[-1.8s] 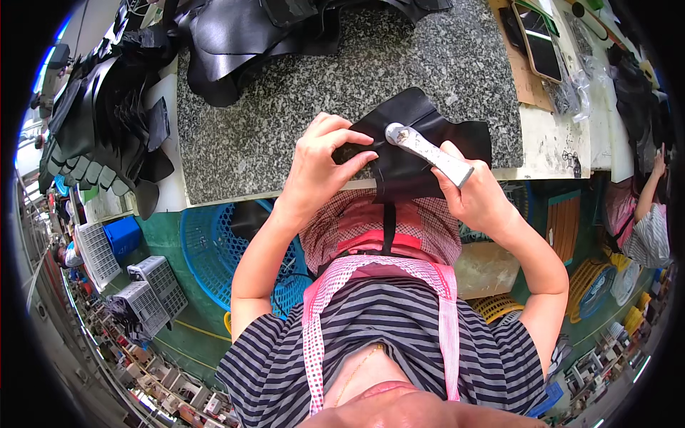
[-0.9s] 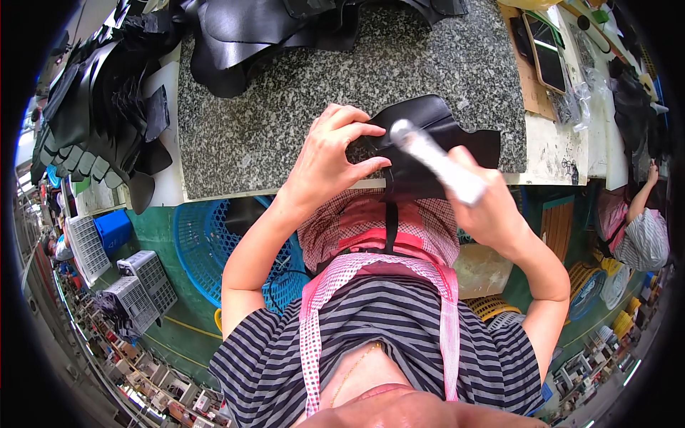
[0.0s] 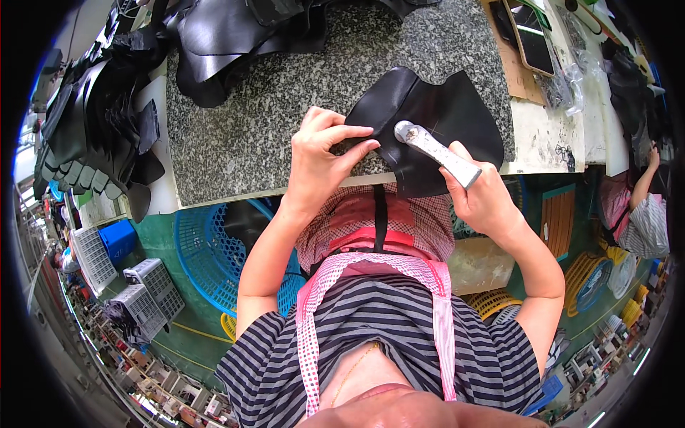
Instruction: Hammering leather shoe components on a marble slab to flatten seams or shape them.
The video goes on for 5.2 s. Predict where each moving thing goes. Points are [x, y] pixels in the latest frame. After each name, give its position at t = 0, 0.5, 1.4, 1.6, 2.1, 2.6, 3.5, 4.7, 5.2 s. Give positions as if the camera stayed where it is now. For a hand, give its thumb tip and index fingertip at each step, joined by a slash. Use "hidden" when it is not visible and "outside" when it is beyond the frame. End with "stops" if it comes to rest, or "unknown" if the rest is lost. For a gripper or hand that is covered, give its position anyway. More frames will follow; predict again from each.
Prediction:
hammer with wooden handle: [440, 156] [437, 155] [436, 158] [433, 150] [425, 144] [433, 143] [469, 75] [466, 62] [466, 62]
black leather shoe upper: [428, 123] [428, 123] [428, 125] [428, 124] [433, 123] [427, 127] [426, 133] [321, 171] [244, 249]
left hand: [372, 145]/[369, 127] [368, 146]/[364, 125] [379, 154]/[371, 124] [377, 154]/[368, 123] [380, 153]/[369, 121] [380, 152]/[368, 115] [389, 150]/[362, 88] [279, 132]/[300, 129] [207, 249]/[221, 238]
right hand: [447, 178]/[448, 160] [445, 176]/[448, 158] [446, 174]/[448, 159] [446, 167]/[451, 155] [432, 167]/[437, 149] [433, 160]/[443, 146] [469, 82]/[475, 73] [328, 143]/[318, 132] [281, 182]/[255, 162]

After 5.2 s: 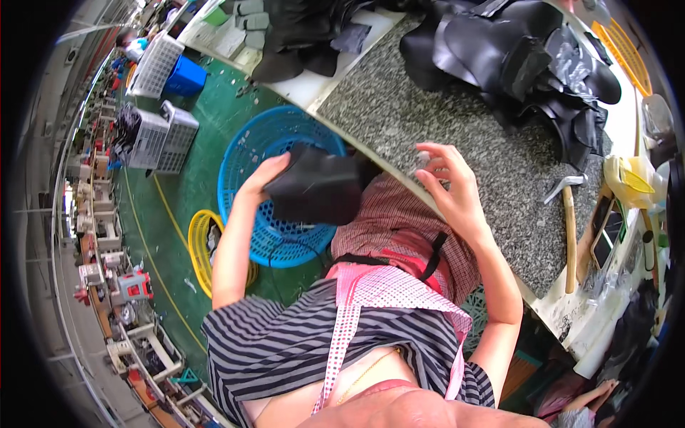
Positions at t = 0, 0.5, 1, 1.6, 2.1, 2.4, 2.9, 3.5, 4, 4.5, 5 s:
hammer with wooden handle: [569, 219] [568, 217] [564, 212] [516, 248] [505, 251] [516, 244] [512, 227] [532, 225] [498, 219] [516, 216] [534, 238]
black leather shoe upper: [316, 187] [329, 198] stops
black leather shoe upper: [487, 51] [491, 50] [510, 96] [477, 221] [472, 220] [474, 221] [472, 219] [476, 216] [473, 212] [473, 216] [502, 234]
left hand: [284, 157]/[299, 162] [456, 72]/[468, 66] [531, 69]/[538, 65] [474, 196]/[483, 182] [474, 201]/[481, 186] [475, 201]/[479, 184] [470, 202]/[477, 184] [458, 201]/[465, 189] [452, 199]/[460, 191] [449, 198]/[456, 188] [480, 212]/[487, 203]
right hand: [417, 177]/[417, 149] [557, 238]/[577, 225] [557, 208]/[566, 208] [508, 259]/[504, 255] [494, 262]/[499, 255] [506, 254]/[507, 253] [501, 239]/[508, 238] [508, 234]/[516, 236] [484, 232]/[495, 234] [502, 232]/[512, 230] [520, 247]/[523, 241]

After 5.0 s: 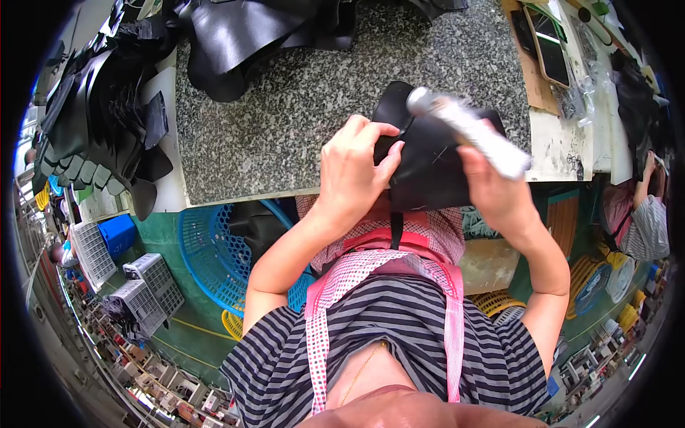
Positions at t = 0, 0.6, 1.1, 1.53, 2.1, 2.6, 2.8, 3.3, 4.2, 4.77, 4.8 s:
hammer with wooden handle: [468, 131] [446, 134] [458, 122] [439, 137] [451, 122] [428, 150] [448, 137] [435, 141] [450, 122] [456, 143] [455, 144]
black leather shoe upper: [430, 153] [425, 152] [425, 149] [422, 151] [421, 147] [423, 141] [419, 146] [419, 147] [417, 148] [444, 142] [445, 143]
left hand: [393, 147]/[390, 133] [383, 149]/[377, 134] [384, 148]/[376, 131] [372, 151]/[374, 135] [376, 149]/[371, 129] [377, 151]/[370, 131] [374, 151]/[370, 131] [368, 148]/[366, 131] [374, 148]/[366, 128] [396, 150]/[395, 134] [395, 150]/[394, 133]
right hand: [461, 149]/[461, 137] [444, 151]/[449, 137] [455, 138]/[465, 128] [440, 156]/[442, 139] [451, 144]/[450, 128] [433, 164]/[438, 147] [437, 159]/[444, 143] [432, 159]/[437, 147] [448, 143]/[458, 134] [450, 161]/[457, 153] [450, 162]/[457, 154]

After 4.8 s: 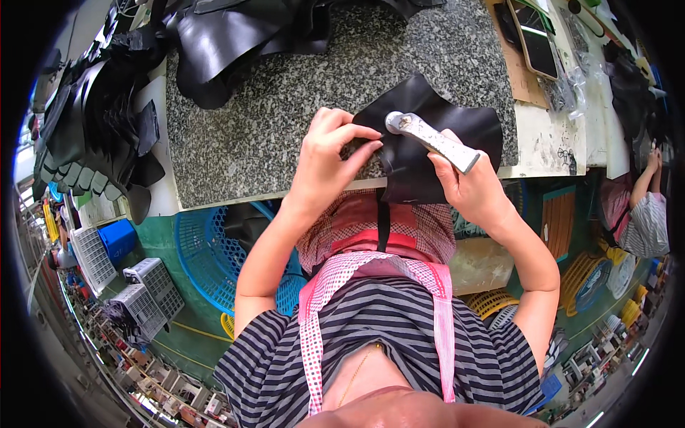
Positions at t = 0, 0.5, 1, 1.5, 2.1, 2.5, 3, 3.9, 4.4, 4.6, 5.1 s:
hammer with wooden handle: [436, 141] [433, 146] [447, 143] [422, 157] [428, 160] [477, 78] [484, 83] stops
black leather shoe upper: [426, 141] [426, 139] [424, 140] [427, 136] [427, 134] [415, 142] [404, 177] [408, 170] [358, 151] [354, 170] [350, 175]
left hand: [376, 150]/[374, 133] [375, 155]/[373, 128] [377, 156]/[374, 124] [376, 156]/[376, 122] [376, 159]/[377, 118] [361, 129]/[359, 109] [358, 204]/[369, 187] [351, 168]/[352, 157] [306, 137]/[286, 133] [332, 169]/[325, 130] [338, 134]/[336, 124]
right hand: [432, 160]/[439, 152] [439, 167]/[440, 153] [438, 162]/[448, 146] [431, 173]/[438, 155] [425, 176]/[431, 159] [473, 87]/[485, 80] [421, 154]/[417, 137] [447, 246]/[441, 237] [379, 166]/[372, 140] [374, 169]/[364, 157] [356, 159]/[349, 149]

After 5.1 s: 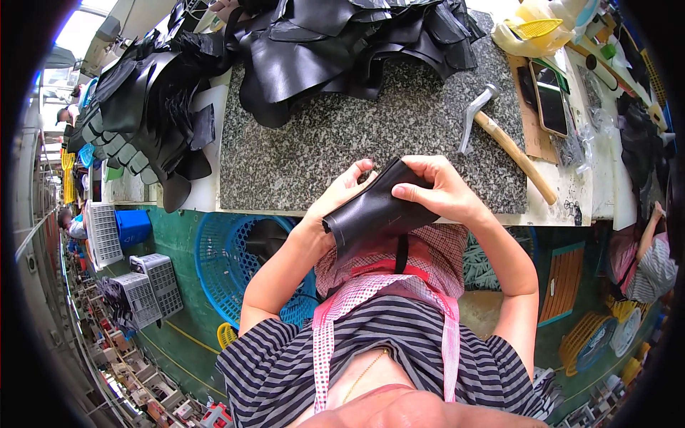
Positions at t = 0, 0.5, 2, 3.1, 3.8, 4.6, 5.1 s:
hammer with wooden handle: [501, 139] [501, 139] [501, 139] [487, 111] [367, 54] [475, 201] [457, 200]
black leather shoe upper: [380, 209] [381, 218] [265, 259] hidden hidden hidden hidden
black leather shoe upper: [294, 56] [294, 56] [294, 56] [309, 67] [220, 46] [399, 205] [409, 205]
black leather shoe upper with taped strip: hidden hidden hidden [320, 112] [314, 94] [303, 94] [303, 94]
left hand: [377, 171]/[374, 163] [360, 170]/[377, 168] [236, 220]/[227, 210] [324, 30]/[324, 25] [225, 112]/[238, 70] [401, 172]/[403, 156] [408, 178]/[409, 162]
right hand: [390, 192]/[385, 184] [386, 189]/[381, 179] [509, 158]/[517, 130] [490, 124]/[493, 123] [378, 73]/[381, 81] [480, 223]/[477, 210] [461, 220]/[462, 212]

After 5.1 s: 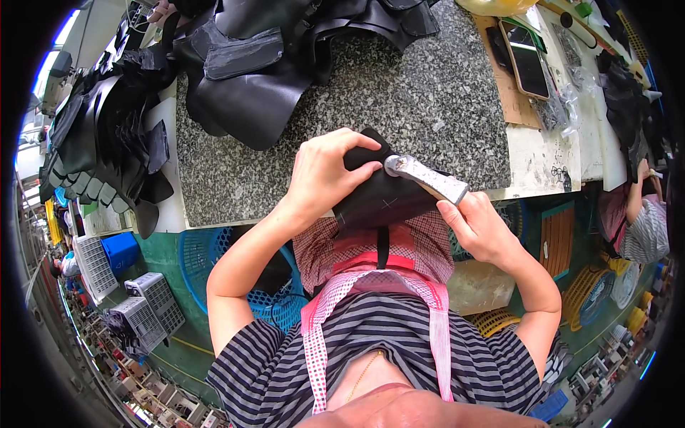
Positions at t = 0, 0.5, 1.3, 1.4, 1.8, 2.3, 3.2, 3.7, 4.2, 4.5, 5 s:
hammer with wooden handle: [432, 182] [437, 172] [448, 133] [431, 151] [418, 160] [415, 155] [394, 183] [401, 173] [395, 178] stops
left hand: [374, 165]/[373, 147] [373, 163]/[368, 151] [373, 163]/[363, 148] [374, 164]/[364, 149] [361, 176]/[351, 152] [361, 179]/[351, 161] [352, 187]/[344, 173] [344, 189]/[340, 177] [346, 189]/[339, 174] [337, 189]/[344, 179] [340, 188]/[341, 172]
right hand: [440, 204]/[440, 194] [448, 196]/[441, 172] [454, 160]/[458, 153] [440, 175]/[446, 165] [426, 186]/[437, 177] [431, 176]/[444, 166] [411, 203]/[423, 190] [412, 200]/[421, 185] [412, 200]/[422, 186] [409, 205]/[418, 187] [411, 204]/[420, 192]

